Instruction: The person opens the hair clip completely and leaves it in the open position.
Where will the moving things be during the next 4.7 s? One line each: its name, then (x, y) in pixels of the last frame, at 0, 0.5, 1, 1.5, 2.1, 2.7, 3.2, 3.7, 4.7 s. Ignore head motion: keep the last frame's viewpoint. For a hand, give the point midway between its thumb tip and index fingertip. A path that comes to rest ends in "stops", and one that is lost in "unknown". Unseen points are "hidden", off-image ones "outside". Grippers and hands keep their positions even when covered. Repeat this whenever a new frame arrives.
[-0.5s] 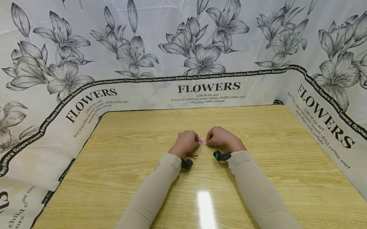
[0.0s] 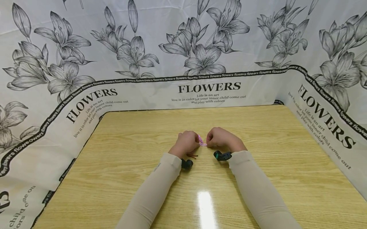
light pink hair clip: (203, 144) (203, 144) (201, 141) (200, 139) (197, 138) (195, 136) (192, 137) (190, 138) (188, 138)
left hand: (204, 144) (204, 144) (203, 141) (203, 139) (201, 138) (198, 137) (195, 138) (193, 138) (190, 138)
right hand: (214, 145) (214, 144) (211, 142) (210, 140) (209, 139) (205, 137) (203, 138) (200, 138) (197, 138)

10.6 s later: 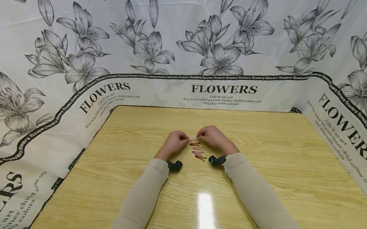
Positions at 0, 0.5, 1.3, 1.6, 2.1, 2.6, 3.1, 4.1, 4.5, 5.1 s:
left hand: (195, 140) (196, 140) (196, 140) (196, 140) (196, 139) (196, 139) (198, 138) (206, 137) (208, 136) (212, 137)
right hand: (203, 138) (204, 137) (204, 138) (204, 138) (204, 138) (204, 136) (207, 135) (214, 137) (216, 138) (220, 142)

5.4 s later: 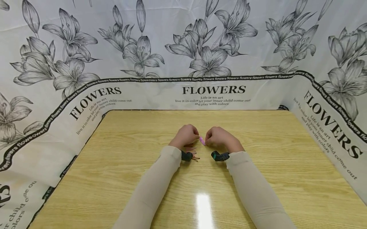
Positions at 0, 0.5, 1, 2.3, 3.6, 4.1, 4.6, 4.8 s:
bright pink hair clip: (202, 141) (202, 140) (202, 141) (201, 138) (197, 132) (195, 133) (193, 134) (192, 135)
left hand: (205, 137) (205, 138) (206, 139) (205, 136) (199, 132) (198, 133) (196, 134) (195, 134)
right hand: (213, 144) (211, 145) (212, 145) (211, 141) (205, 133) (204, 133) (202, 134) (202, 135)

